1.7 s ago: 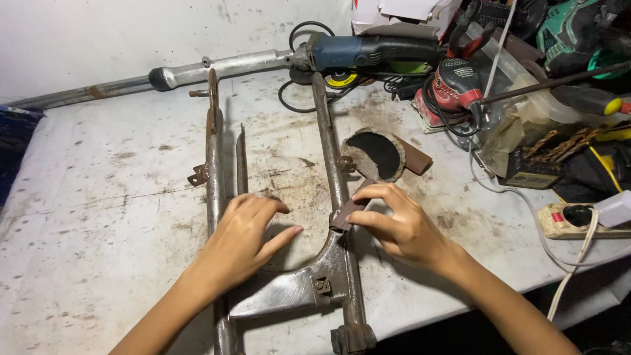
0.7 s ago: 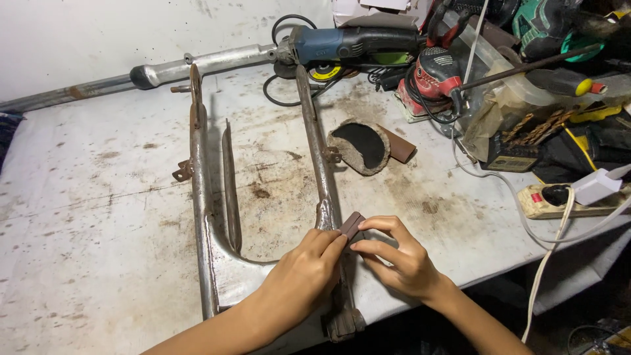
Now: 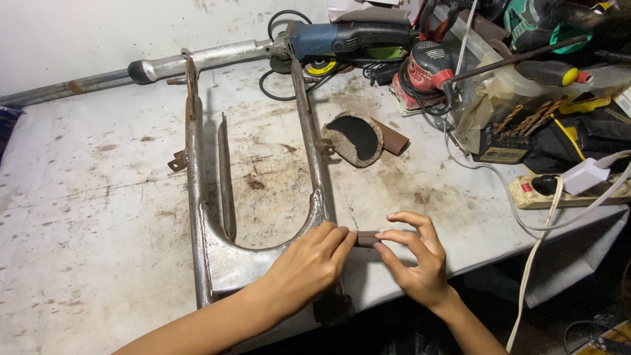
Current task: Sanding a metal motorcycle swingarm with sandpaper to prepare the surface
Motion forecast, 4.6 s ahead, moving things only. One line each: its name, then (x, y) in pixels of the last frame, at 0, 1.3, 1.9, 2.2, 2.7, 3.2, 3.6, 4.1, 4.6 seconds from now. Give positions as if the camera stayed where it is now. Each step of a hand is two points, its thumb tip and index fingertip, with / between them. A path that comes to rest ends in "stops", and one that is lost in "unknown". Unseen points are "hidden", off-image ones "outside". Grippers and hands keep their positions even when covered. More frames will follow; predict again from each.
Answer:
rolled brown sandpaper: (361, 239) (336, 205) (342, 222) (345, 227) (327, 206) (327, 217) (337, 243) (339, 248) (322, 208)
left hand: (340, 252)/(354, 231) (316, 198)/(325, 190) (328, 221)/(330, 216) (329, 225)/(339, 215) (302, 206)/(320, 191) (300, 215)/(317, 203) (317, 236)/(324, 228) (321, 244)/(326, 238) (287, 204)/(314, 191)
right hand: (380, 244)/(381, 234) (375, 253)/(363, 230) (373, 250)/(363, 226) (376, 251)/(364, 225) (374, 251)/(362, 228) (367, 252)/(358, 230) stops

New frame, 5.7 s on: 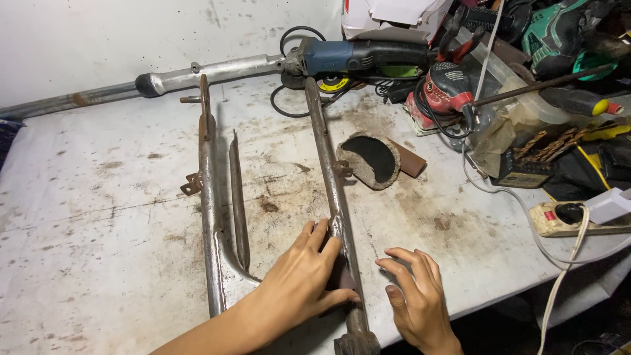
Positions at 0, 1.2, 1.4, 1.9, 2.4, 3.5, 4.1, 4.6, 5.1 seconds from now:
rolled brown sandpaper: (338, 271) (341, 269) (341, 270) (346, 280) (352, 292) (338, 264) (355, 306) (352, 289) (333, 257)
left hand: (360, 303)/(338, 250) (357, 291)/(335, 241) (359, 291)/(335, 241) (362, 307)/(338, 249) (365, 316)/(345, 270) (356, 288)/(325, 244) (372, 340)/(351, 278) (366, 319)/(342, 268) (347, 282)/(325, 238)

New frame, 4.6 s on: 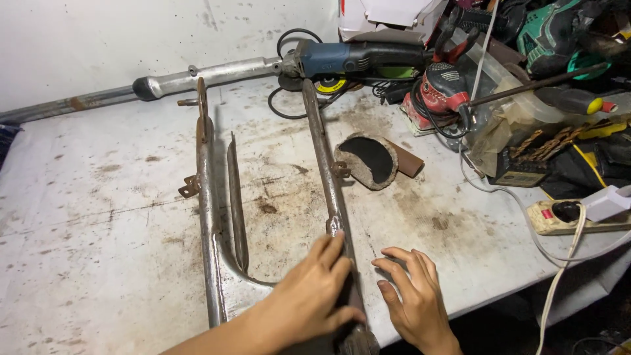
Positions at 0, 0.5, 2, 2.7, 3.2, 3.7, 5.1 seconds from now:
rolled brown sandpaper: (350, 290) (332, 258) (312, 321) (300, 324) (291, 307) (282, 302) (302, 300)
left hand: (365, 320)/(340, 269) (346, 283)/(323, 239) outside/(327, 285) outside/(302, 294) (314, 341)/(285, 288) (313, 324)/(277, 285) (333, 320)/(299, 290)

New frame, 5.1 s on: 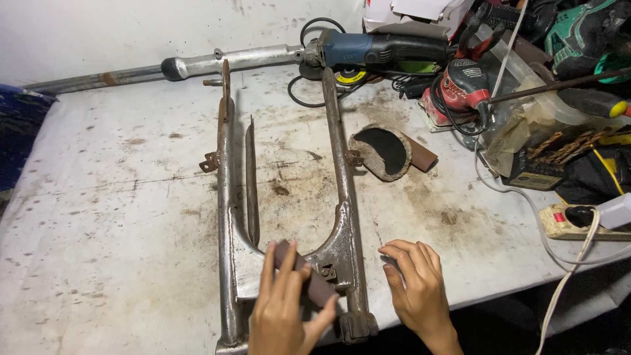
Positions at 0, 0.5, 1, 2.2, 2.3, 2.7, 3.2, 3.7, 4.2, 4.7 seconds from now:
rolled brown sandpaper: (308, 276) (292, 250) (302, 263) (281, 248) (297, 251) (314, 258) (294, 242) (283, 245) (295, 255) (293, 248)
left hand: (335, 297)/(306, 266) (308, 292)/(302, 259) (312, 284)/(301, 274) (287, 273)/(273, 257) (299, 275)/(287, 260) (316, 281)/(305, 263) (296, 268)/(283, 246) (283, 274)/(272, 251) (293, 278)/(281, 256) (289, 276)/(279, 253)

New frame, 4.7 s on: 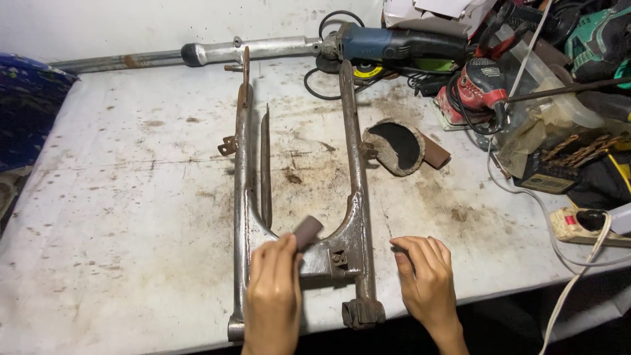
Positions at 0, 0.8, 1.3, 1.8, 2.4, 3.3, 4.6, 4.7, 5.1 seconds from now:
rolled brown sandpaper: (305, 234) (313, 237) (286, 218) (291, 222) (276, 207) (250, 236) (317, 238) (334, 240) (347, 241)
metal motorcycle swingarm: (358, 200) (358, 200) (358, 200) (358, 200) (358, 200) (358, 199) (384, 181) stops
left hand: (300, 261)/(292, 237) (311, 262)/(301, 240) (285, 240)/(276, 220) (285, 239)/(277, 216) (260, 232)/(263, 205) (245, 248)/(241, 229) (311, 250)/(307, 232) (328, 254)/(322, 233) (315, 264)/(339, 231)
right hand: (399, 254)/(392, 244) (397, 256)/(391, 245) (398, 257)/(392, 246) (396, 256)/(391, 247) (396, 255)/(391, 247) (336, 305)/(371, 260) (392, 282)/(424, 220) (391, 283)/(417, 222) (390, 284)/(394, 239)

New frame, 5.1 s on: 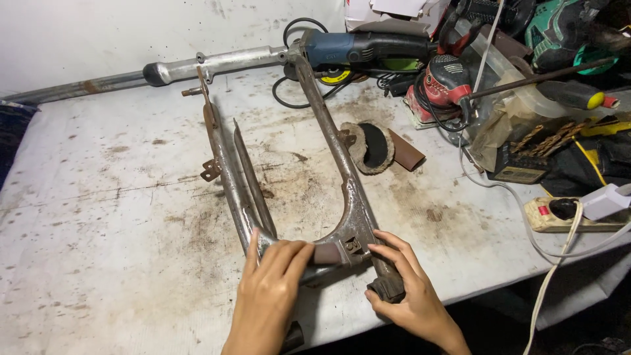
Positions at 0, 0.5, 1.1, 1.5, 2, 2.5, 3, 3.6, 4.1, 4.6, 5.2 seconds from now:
rolled brown sandpaper: (320, 253) (331, 259) (337, 264) (336, 266) (328, 266) (331, 275) (320, 269) (326, 273) (315, 254) (330, 250) (332, 264)
left hand: (290, 281)/(310, 245) (301, 279)/(324, 249) (315, 273)/(329, 250) (315, 276)/(331, 254) (304, 279)/(323, 251) (309, 282)/(331, 264) (347, 303)/(327, 272) (337, 286)/(324, 263) (329, 299)/(331, 264) (316, 304)/(330, 270) (339, 309)/(326, 261)

